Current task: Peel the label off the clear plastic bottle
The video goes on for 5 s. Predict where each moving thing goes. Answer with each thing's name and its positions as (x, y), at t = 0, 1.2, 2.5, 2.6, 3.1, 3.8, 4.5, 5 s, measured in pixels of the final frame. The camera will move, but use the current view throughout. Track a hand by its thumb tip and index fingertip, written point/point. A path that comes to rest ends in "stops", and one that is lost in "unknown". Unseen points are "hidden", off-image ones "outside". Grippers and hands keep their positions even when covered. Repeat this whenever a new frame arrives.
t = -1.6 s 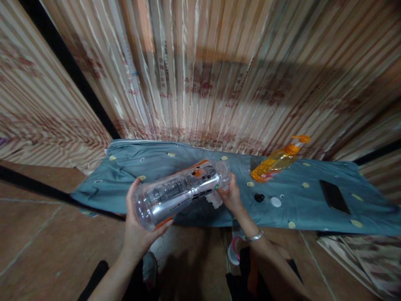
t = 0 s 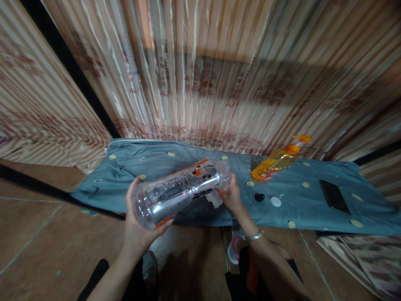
left hand: (170, 215)/(139, 178) (169, 216)/(138, 179) (175, 214)/(140, 178) (175, 214)/(140, 178) (178, 215)/(142, 180) (174, 216)/(139, 177) (172, 222)/(138, 181) (170, 228)/(138, 188)

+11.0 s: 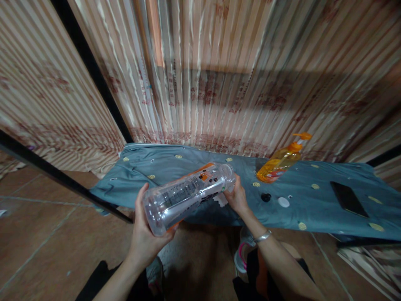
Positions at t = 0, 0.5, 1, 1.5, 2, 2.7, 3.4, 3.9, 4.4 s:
left hand: (176, 224)/(146, 185) (179, 221)/(147, 184) (177, 223)/(147, 184) (176, 224)/(147, 185) (177, 223)/(147, 184) (177, 222)/(146, 185) (179, 221)/(149, 184) (181, 219)/(150, 184) (181, 217)/(151, 183)

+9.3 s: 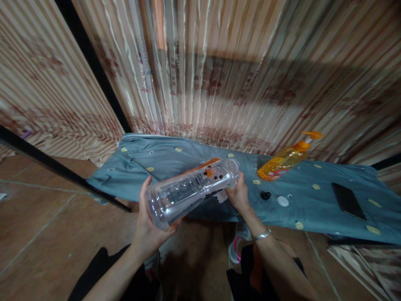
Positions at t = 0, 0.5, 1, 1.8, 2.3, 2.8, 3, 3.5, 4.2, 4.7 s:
clear plastic bottle with label: (192, 191) (195, 192) (200, 193) (194, 189) (193, 189) stops
left hand: (183, 214)/(151, 176) (184, 217)/(152, 179) (191, 224)/(157, 181) (189, 218)/(151, 178) (186, 215)/(148, 176) (184, 213)/(147, 176) (184, 213)/(146, 175) stops

